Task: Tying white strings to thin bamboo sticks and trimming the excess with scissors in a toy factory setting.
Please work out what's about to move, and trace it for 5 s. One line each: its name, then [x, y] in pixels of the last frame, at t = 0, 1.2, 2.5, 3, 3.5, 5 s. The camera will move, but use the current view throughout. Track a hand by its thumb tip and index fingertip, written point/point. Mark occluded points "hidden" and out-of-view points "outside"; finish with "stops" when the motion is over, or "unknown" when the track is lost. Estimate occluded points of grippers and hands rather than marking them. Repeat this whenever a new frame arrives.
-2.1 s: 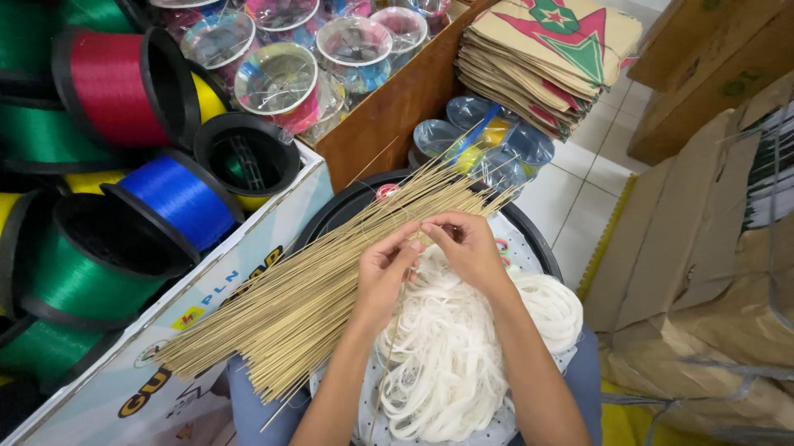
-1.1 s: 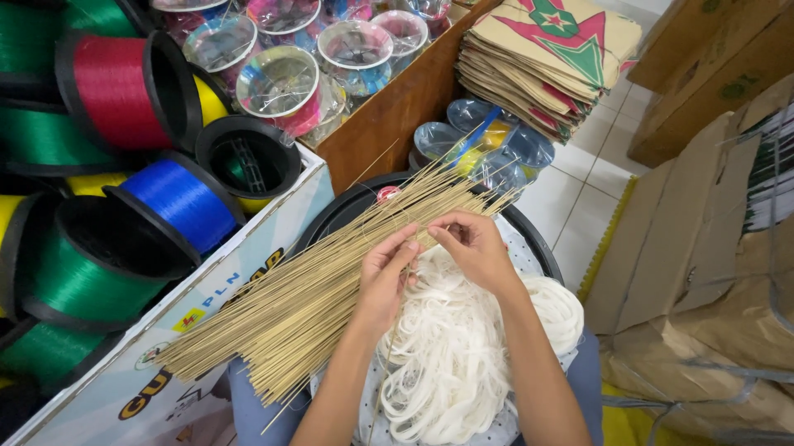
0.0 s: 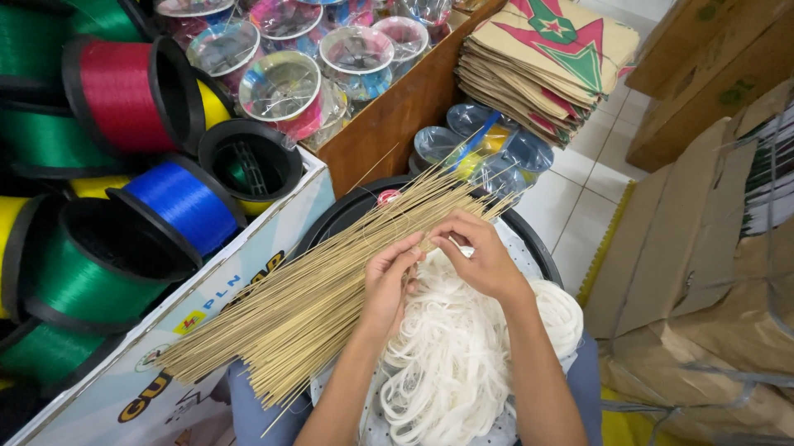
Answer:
crossed bamboo stick kite frame: [397, 325] [396, 326] [392, 333] [386, 336] [383, 341] [381, 339]
right hand: [433, 238]/[427, 240] [437, 231]/[435, 229] [425, 233]/[435, 222] [422, 234]/[423, 223] [426, 236]/[427, 229] [451, 252]/[429, 240]

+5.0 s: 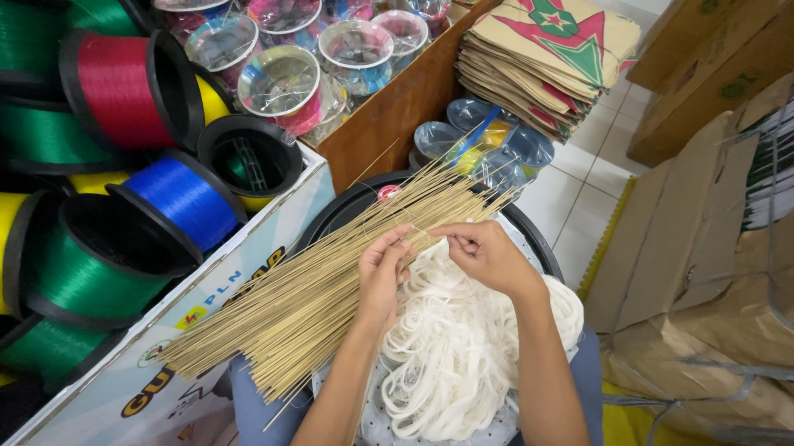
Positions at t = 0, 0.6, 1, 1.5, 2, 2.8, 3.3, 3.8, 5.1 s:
left hand: [408, 244]/[410, 227] [394, 241]/[396, 222] [398, 241]/[399, 221] [404, 241]/[406, 223] [393, 238]/[396, 220] [413, 249]/[417, 230] [402, 241]/[404, 225] [393, 240]/[395, 221] [414, 249]/[417, 229]
right hand: [452, 247]/[429, 235] [459, 258]/[450, 263] [465, 246]/[454, 253] [427, 230]/[425, 186] [434, 234]/[429, 241] [437, 218]/[446, 208] [484, 205]/[502, 178] [428, 233]/[421, 229] [433, 224]/[440, 210]

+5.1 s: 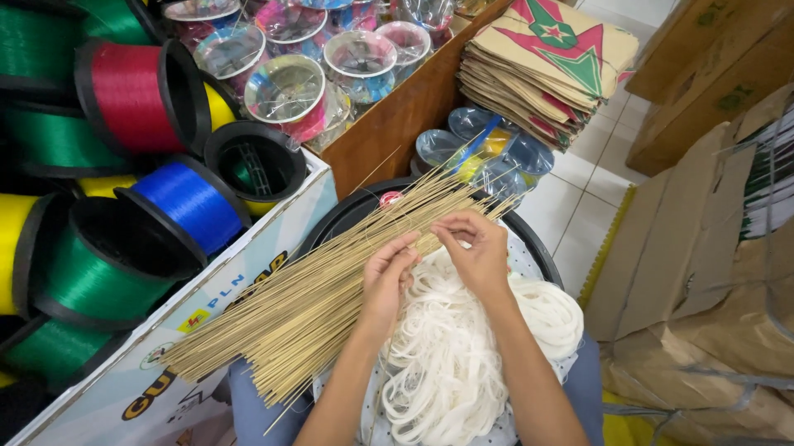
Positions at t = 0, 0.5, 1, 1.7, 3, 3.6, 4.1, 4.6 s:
crossed bamboo stick kite frame: [395, 337] [394, 342] [391, 339] [385, 339] [383, 339] [383, 337] [378, 336] [384, 337]
left hand: [414, 254]/[418, 235] [419, 252]/[419, 231] [416, 252]/[416, 231] [402, 249]/[403, 230] [403, 251]/[404, 230] [405, 250]/[405, 230] [397, 248]/[398, 229] [409, 253]/[411, 234]
right hand: [433, 229]/[441, 216] [425, 233]/[434, 215] [424, 235]/[428, 218] [471, 227]/[460, 218] [485, 244]/[472, 216] [440, 231]/[440, 195] [454, 243]/[449, 249] [476, 214]/[470, 205]

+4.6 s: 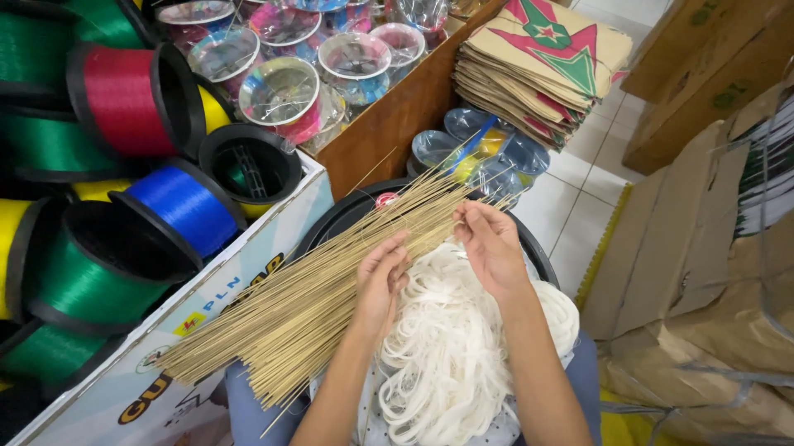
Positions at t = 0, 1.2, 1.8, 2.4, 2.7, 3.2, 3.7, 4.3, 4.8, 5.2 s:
crossed bamboo stick kite frame: [381, 337] [393, 341] [393, 341] [386, 342] [384, 341] [382, 342] [377, 342] [365, 338] [359, 337] [354, 336]
thin white string: hidden hidden hidden [428, 230] [434, 236] [450, 225] [455, 233] hidden hidden hidden
left hand: [405, 252]/[407, 234] [418, 256]/[416, 234] [419, 257]/[417, 233] [407, 253]/[407, 231] [406, 252]/[407, 231] [405, 254]/[406, 232] [404, 253]/[405, 231] [378, 243]/[375, 220] [355, 239]/[354, 220] [355, 234]/[352, 215]
right hand: [472, 213]/[465, 204] [421, 238]/[419, 227] [421, 238]/[420, 231] [453, 231]/[443, 221] [460, 233]/[462, 228] [478, 216]/[488, 215] [483, 222]/[494, 227] [468, 234]/[469, 226] [411, 288]/[391, 286] [401, 283]/[405, 274]

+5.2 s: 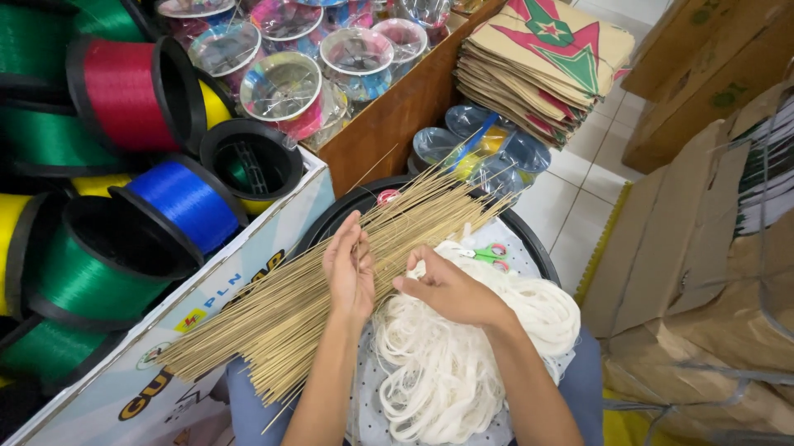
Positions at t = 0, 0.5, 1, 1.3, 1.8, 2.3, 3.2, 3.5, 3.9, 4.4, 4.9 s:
crossed bamboo stick kite frame: [356, 332] [355, 328] [357, 327] [371, 325] [395, 289] [418, 278] [427, 258] [434, 259] [427, 248] [418, 241] [422, 241]
thin white string: hidden hidden hidden hidden hidden [584, 189] [597, 165] [540, 171] [483, 190] hidden hidden
left hand: [358, 230]/[355, 211] [357, 222]/[354, 212] [365, 224]/[362, 216] [364, 226]/[375, 219] [372, 237]/[412, 232] [414, 286]/[422, 265] [431, 270]/[429, 252] [437, 260]/[431, 245] [426, 247]/[421, 235] [418, 241]/[412, 229] [417, 238]/[411, 227]
right hand: [404, 280]/[408, 270] [380, 307]/[388, 315] [341, 336]/[373, 355] [384, 289]/[404, 321] [516, 204]/[485, 213] [543, 192]/[513, 197] [584, 195]/[578, 191] [540, 193]/[531, 191] [468, 213]/[467, 210] [509, 208]/[505, 206] [433, 228]/[434, 227]

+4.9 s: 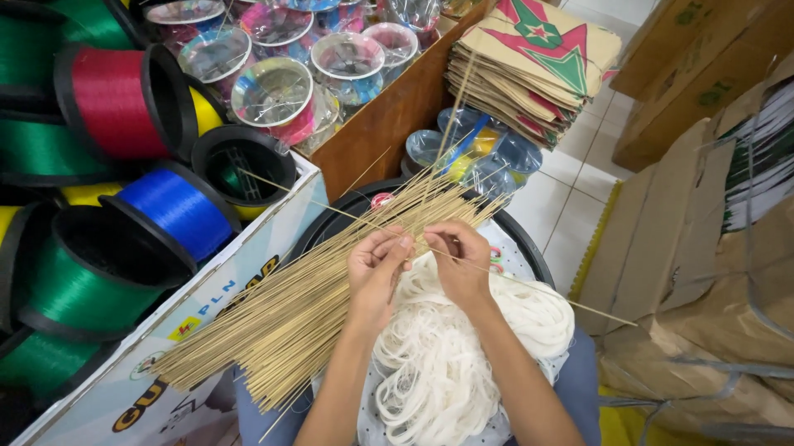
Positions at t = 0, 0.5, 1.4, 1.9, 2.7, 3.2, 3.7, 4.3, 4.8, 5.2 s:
crossed bamboo stick kite frame: [414, 243] [416, 242] [398, 237] [429, 244] [350, 231] [330, 249] [298, 266] [282, 265] stops
thin white string: hidden hidden [448, 186] [576, 185] [529, 132] [485, 161] [412, 152] [402, 172] stops
left hand: [409, 240]/[403, 229] [413, 243]/[408, 232] [397, 238]/[390, 227] [436, 244]/[426, 236] [349, 231]/[339, 226] [265, 276]/[335, 231] [468, 253]/[452, 230] [439, 228]/[430, 227] stops
right hand: [424, 230]/[425, 228] [420, 238]/[422, 234] [446, 227]/[447, 227] [573, 206]/[567, 208] [559, 200]/[556, 196] [523, 204]/[522, 199] [460, 218]/[458, 225] [445, 227]/[442, 230] stops

